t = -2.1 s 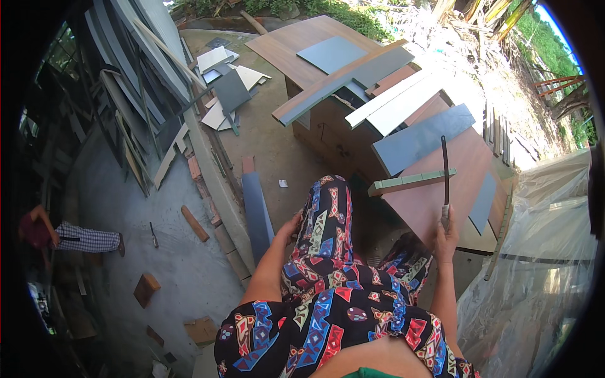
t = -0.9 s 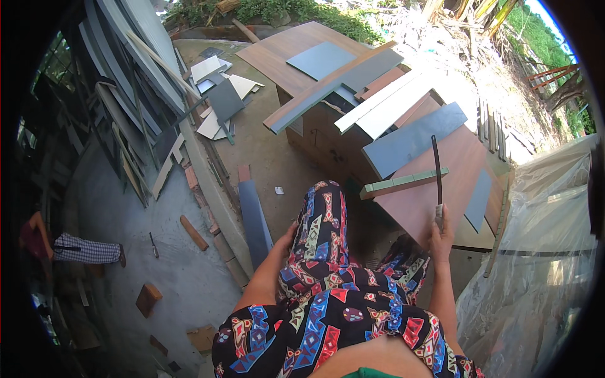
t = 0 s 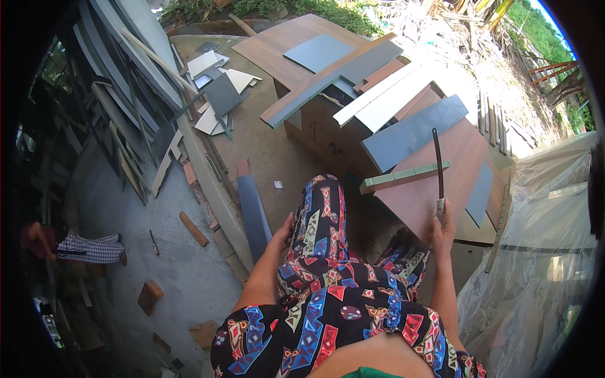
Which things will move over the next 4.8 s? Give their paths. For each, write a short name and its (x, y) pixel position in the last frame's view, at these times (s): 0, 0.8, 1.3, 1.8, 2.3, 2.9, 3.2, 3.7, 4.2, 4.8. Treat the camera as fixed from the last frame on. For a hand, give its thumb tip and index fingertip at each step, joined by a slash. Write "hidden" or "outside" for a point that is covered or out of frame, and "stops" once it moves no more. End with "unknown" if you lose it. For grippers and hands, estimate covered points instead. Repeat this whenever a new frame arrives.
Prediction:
hand saw with wrapped handle: (441, 177) (437, 178) (437, 177) (435, 178) (432, 178) (435, 196) (431, 214) (443, 195) (435, 183) (435, 182)
left hand: (288, 213)/(299, 224) (287, 217)/(301, 226) (283, 221)/(296, 229) (281, 216)/(284, 221) (412, 189)/(412, 160) (411, 177)/(407, 165) stops
right hand: (436, 218)/(446, 198) (434, 219)/(444, 199) (432, 219)/(441, 201) (431, 218)/(441, 199) (427, 214)/(439, 196) (431, 237)/(441, 215) (431, 261)/(438, 240) (436, 238)/(446, 216) (430, 220)/(438, 198) (430, 221)/(437, 200)

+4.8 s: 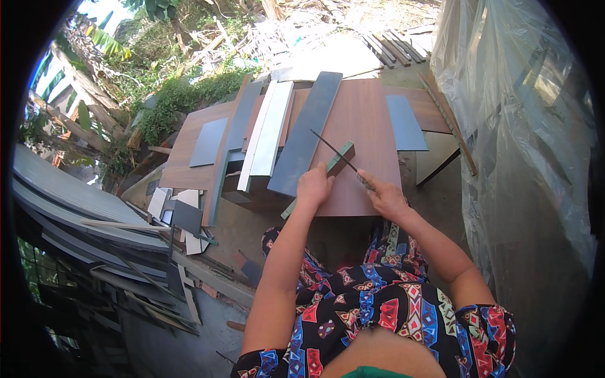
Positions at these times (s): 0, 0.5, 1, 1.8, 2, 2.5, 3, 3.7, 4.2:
hand saw with wrapped handle: (346, 162) (365, 179) (333, 149) (336, 152) (363, 175) (331, 148) (353, 168) (363, 178) (344, 157)
right hand: (371, 193)/(361, 172) (392, 212)/(382, 192) (360, 178)/(349, 162) (365, 180)/(352, 163) (394, 210)/(382, 190) (358, 173)/(345, 155) (383, 201)/(370, 180) (394, 213)/(381, 191) (371, 187)/(359, 168)

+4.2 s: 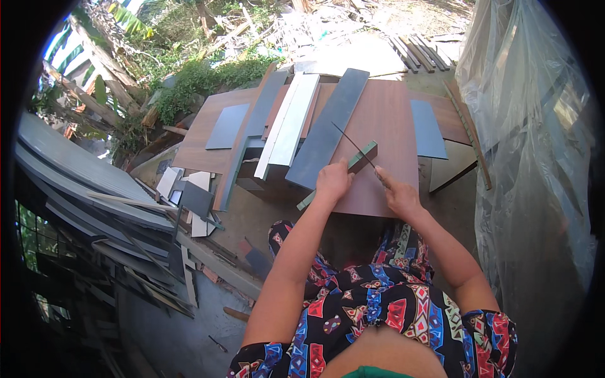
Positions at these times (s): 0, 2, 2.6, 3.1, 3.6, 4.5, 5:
hand saw with wrapped handle: (364, 155) (373, 166) (376, 168) (375, 167) (374, 166) stops
short green-edged wooden board: (338, 175) (278, 291) (276, 279) (274, 282) (275, 280) (275, 283) (236, 284)
left hand: (352, 175)/(342, 169) (263, 288)/(267, 286) (265, 276)/(269, 274) (266, 279)/(271, 277) (269, 279)/(269, 276) (266, 278)/(271, 277) (228, 286)/(233, 277)
right hand: (388, 188)/(378, 168) (384, 192)/(384, 187) (386, 193)/(384, 186) (385, 194)/(384, 185) (385, 194)/(383, 183) stops

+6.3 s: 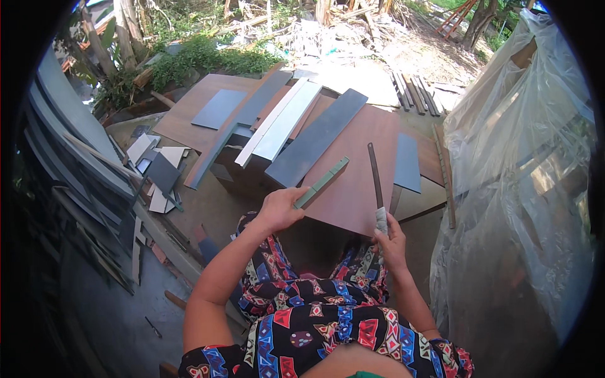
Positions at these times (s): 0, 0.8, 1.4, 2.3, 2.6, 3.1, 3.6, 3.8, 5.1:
hand saw with wrapped handle: (378, 189) (358, 178) (370, 188) (367, 180) (355, 156) (368, 186) (364, 173) (369, 192) (348, 152)
short green-edged wooden board: (312, 192) (323, 181) stops
left hand: (301, 212)/(308, 187) (320, 189)/(320, 177) (343, 180)/(337, 175) (339, 180)/(339, 174) stops
right hand: (377, 231)/(385, 211) (369, 213)/(371, 192) (387, 227)/(382, 205) (383, 220)/(380, 198) (370, 192)/(366, 172) (384, 225)/(381, 203) (379, 212)/(376, 191) (383, 231)/(381, 209) (365, 183)/(359, 163)

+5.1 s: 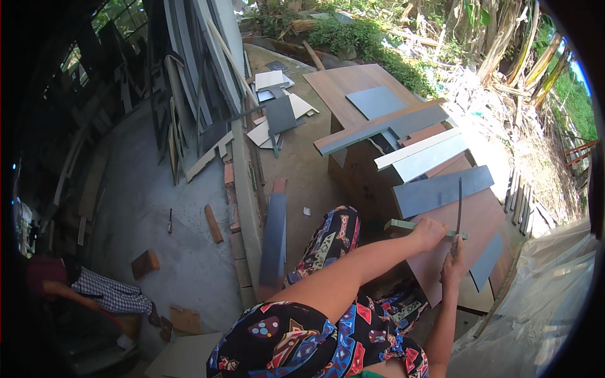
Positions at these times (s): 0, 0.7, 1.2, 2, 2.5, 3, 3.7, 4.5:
hand saw with wrapped handle: (459, 219) (457, 226) (450, 269) (449, 267) (456, 228) (453, 235) (450, 257) (449, 261)
right hand: (453, 252)/(461, 234) (447, 271)/(454, 252) (433, 309)/(445, 292) (434, 306)/(445, 289) (445, 265)/(456, 245) (442, 277)/(454, 257) (438, 298)/(451, 278) (434, 302)/(448, 282)

